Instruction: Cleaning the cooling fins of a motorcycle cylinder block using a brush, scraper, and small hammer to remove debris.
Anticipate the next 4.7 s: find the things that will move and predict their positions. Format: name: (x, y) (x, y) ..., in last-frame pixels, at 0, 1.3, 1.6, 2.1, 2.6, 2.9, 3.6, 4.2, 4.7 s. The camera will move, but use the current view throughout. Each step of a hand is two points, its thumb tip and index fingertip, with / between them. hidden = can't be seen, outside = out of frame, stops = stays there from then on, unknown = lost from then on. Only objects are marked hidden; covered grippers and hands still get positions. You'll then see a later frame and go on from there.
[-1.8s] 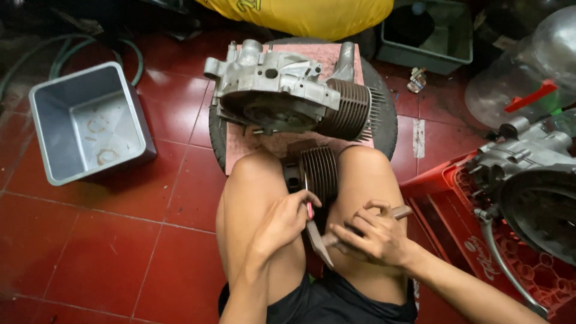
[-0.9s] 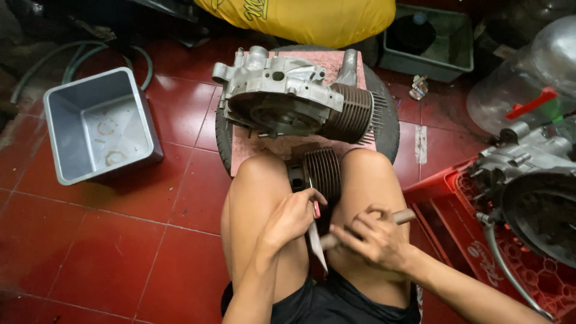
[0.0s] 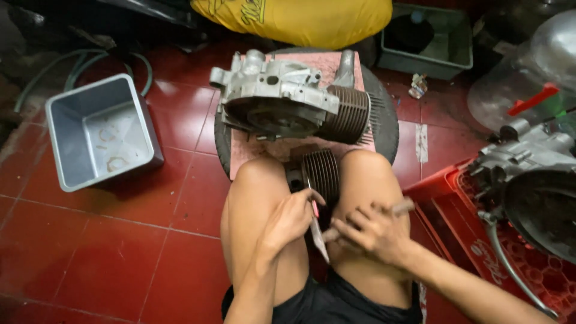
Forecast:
small hammer: (362, 223) (341, 148) (333, 144) (360, 149) (348, 161) (345, 154) (346, 149) (356, 167) (356, 167)
thin red-handled scraper: (313, 202) (310, 194) (309, 188) (304, 187) (307, 187) (306, 182) (253, 149) hidden hidden
orange-handled brush: hidden hidden (333, 255) (333, 255) (333, 255) (333, 255) (333, 255) (327, 262) (337, 235)
left hand: (309, 206)/(322, 205) (314, 200)/(308, 192) (314, 194)/(305, 187) (310, 191)/(307, 193) (311, 188)/(309, 194) (308, 183)/(310, 191) (262, 151)/(262, 148) (266, 152)/(264, 149) (283, 160)/(279, 165)
right hand: (336, 236)/(334, 221) (351, 167)/(352, 149) (326, 152)/(325, 142) (377, 153)/(375, 142) (358, 167)/(353, 151) (357, 163)/(354, 154) (345, 163)/(349, 153) (324, 248)/(331, 242) (333, 242)/(342, 236)

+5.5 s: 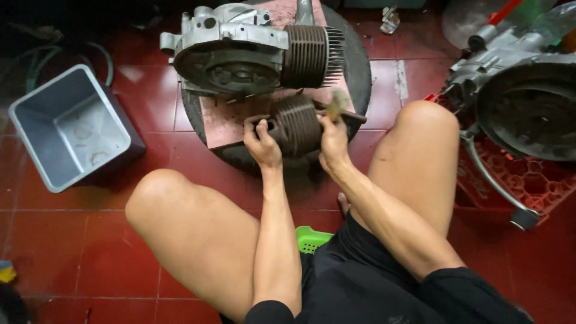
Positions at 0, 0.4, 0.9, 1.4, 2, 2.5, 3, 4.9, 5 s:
dark finned cylinder block: (292, 126) (298, 129) (292, 128) (296, 134) (286, 140) (283, 140) (290, 137) (280, 146) (280, 146)
orange-handled brush: (335, 110) (335, 110) (329, 110) (326, 104) (318, 120) (322, 107) (337, 100) (261, 125) (275, 118)
left hand: (260, 118)/(267, 122) (265, 121)/(270, 120) (253, 125)/(267, 129) (268, 124)/(263, 127) (252, 138)/(261, 142) (256, 142)/(258, 144) (265, 138)/(256, 142) (188, 262)/(182, 259) (246, 189)/(216, 168)
right hand: (320, 116)/(319, 111) (326, 116)/(323, 114) (320, 115)/(318, 107) (317, 109)/(317, 111) (309, 122)/(304, 120) (312, 102)/(313, 96) (337, 116)/(330, 91) (261, 126)/(272, 128) (270, 120)/(276, 122)

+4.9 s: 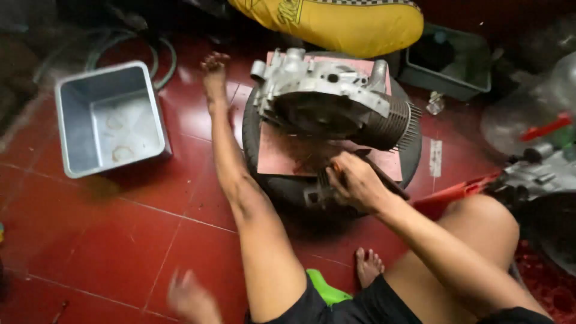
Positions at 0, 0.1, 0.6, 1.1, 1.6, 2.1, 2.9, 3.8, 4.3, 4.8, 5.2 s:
dark finned cylinder block: (329, 191) (329, 191) (339, 174) (335, 182) (332, 179) (330, 182) (331, 177) (335, 171) (337, 177) (335, 172) (331, 174)
orange-handled brush: (337, 167) (350, 165) (376, 157) (373, 155) (364, 143) (371, 151) (369, 164) (364, 166) (353, 209) (351, 228) (365, 224)
left hand: (203, 276)/(197, 270) (293, 220)/(268, 190) (328, 153)/(327, 151) (325, 154)/(311, 156) (316, 160)/(314, 164) (311, 165)/(311, 165) (313, 155)/(309, 157) (312, 158)/(310, 160) (311, 159)/(309, 162) (310, 159)/(308, 161) (317, 162)/(311, 164)
right hand: (330, 165)/(340, 170) (340, 162)/(344, 166) (369, 153)/(371, 149) (364, 156)/(367, 149) (358, 144)/(364, 142) (364, 149)/(368, 147) (363, 166)/(363, 160) (357, 164)/(362, 162) (351, 211)/(358, 209) (345, 225)/(346, 226) (362, 221)/(364, 223)

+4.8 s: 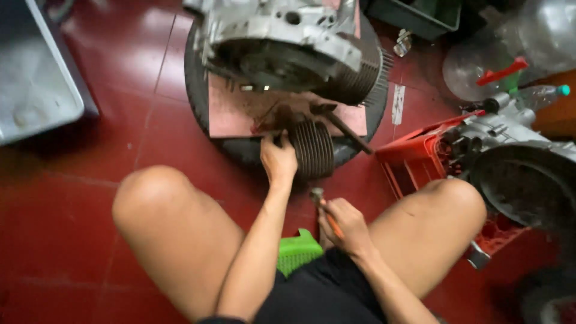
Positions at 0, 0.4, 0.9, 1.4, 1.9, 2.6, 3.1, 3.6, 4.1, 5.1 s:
dark finned cylinder block: (309, 148) (307, 152) (307, 151) (310, 154) (314, 161) (314, 157) (313, 161) (317, 163) (312, 158) (321, 163)
orange-handled brush: (328, 214) (341, 209) (340, 204) (341, 192) (356, 186) (338, 175) (347, 185) (353, 198) (346, 202) (356, 182)
left hand: (282, 137)/(279, 138) (289, 142)/(282, 143) (286, 143)/(282, 147) (289, 149)/(286, 145) (290, 142)/(279, 149) (294, 153)/(286, 144) (294, 151)/(285, 141) (293, 150)/(286, 143) (291, 147)/(281, 141) (302, 143)/(282, 152)
right hand: (321, 212)/(322, 212) (338, 207)/(340, 208) (335, 198)/(335, 197) (339, 194)/(340, 193) (355, 175)/(353, 182) (332, 165)/(334, 171) (334, 185)/(335, 183) (349, 190)/(352, 186) (344, 194)/(347, 191) (350, 164)/(341, 166)

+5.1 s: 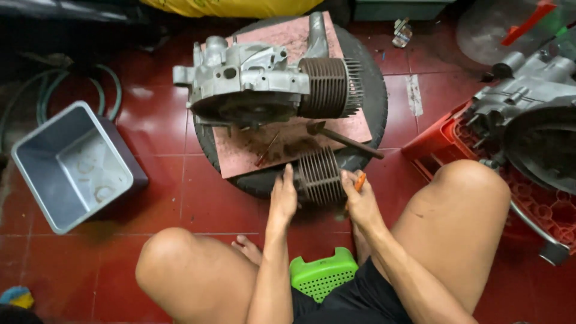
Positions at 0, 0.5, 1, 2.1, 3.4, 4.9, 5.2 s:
dark finned cylinder block: (317, 177) (311, 157) (313, 151) (319, 159) (312, 159) stops
orange-handled brush: (357, 187) (359, 167) (334, 207) (339, 211) (313, 211) (342, 214) (375, 174)
left hand: (289, 164)/(282, 175) (282, 149)/(281, 148) (286, 149)/(285, 148) (291, 148)/(291, 149) (281, 144)/(275, 143) stops
right hand: (345, 171)/(340, 175) (351, 144)/(348, 139) (322, 198)/(320, 190) (329, 203)/(332, 197) (307, 203)/(310, 203) (336, 199)/(338, 195) (355, 167)/(354, 159)

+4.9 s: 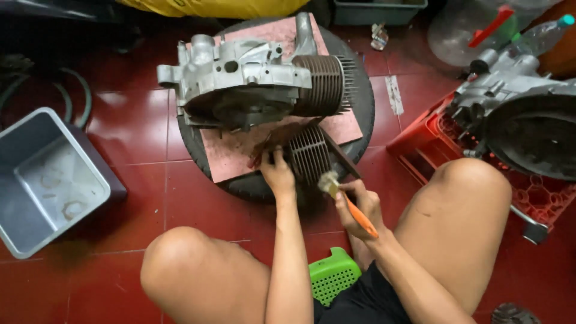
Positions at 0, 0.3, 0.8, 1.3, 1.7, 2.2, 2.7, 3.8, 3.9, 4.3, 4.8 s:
dark finned cylinder block: (307, 155) (307, 152) (308, 158) (309, 153) (310, 158) (334, 164) (338, 163) (312, 163) (314, 164) (320, 169) (291, 168)
orange-handled brush: (348, 205) (386, 159) (324, 138) (323, 152) (312, 124) (332, 127) (339, 125) (309, 136) (309, 136) (317, 125) (329, 132)
left hand: (277, 143)/(271, 142) (278, 143)/(274, 142) (279, 143)/(278, 142) (280, 144)/(279, 143) (281, 144)/(284, 146) (309, 149)/(309, 153) (312, 149)/(312, 152) (282, 155)/(286, 157) (284, 155)/(287, 158) (293, 154)/(296, 157) (257, 157)/(261, 158)
right hand: (341, 191)/(342, 186) (365, 154)/(364, 146) (317, 145)/(309, 133) (323, 156)/(322, 154) (314, 127)/(311, 126) (331, 137)/(328, 135) (335, 131)/(335, 129) (314, 142)/(310, 137) (315, 140)/(311, 136) (321, 135)/(320, 129) (324, 143)/(325, 136)

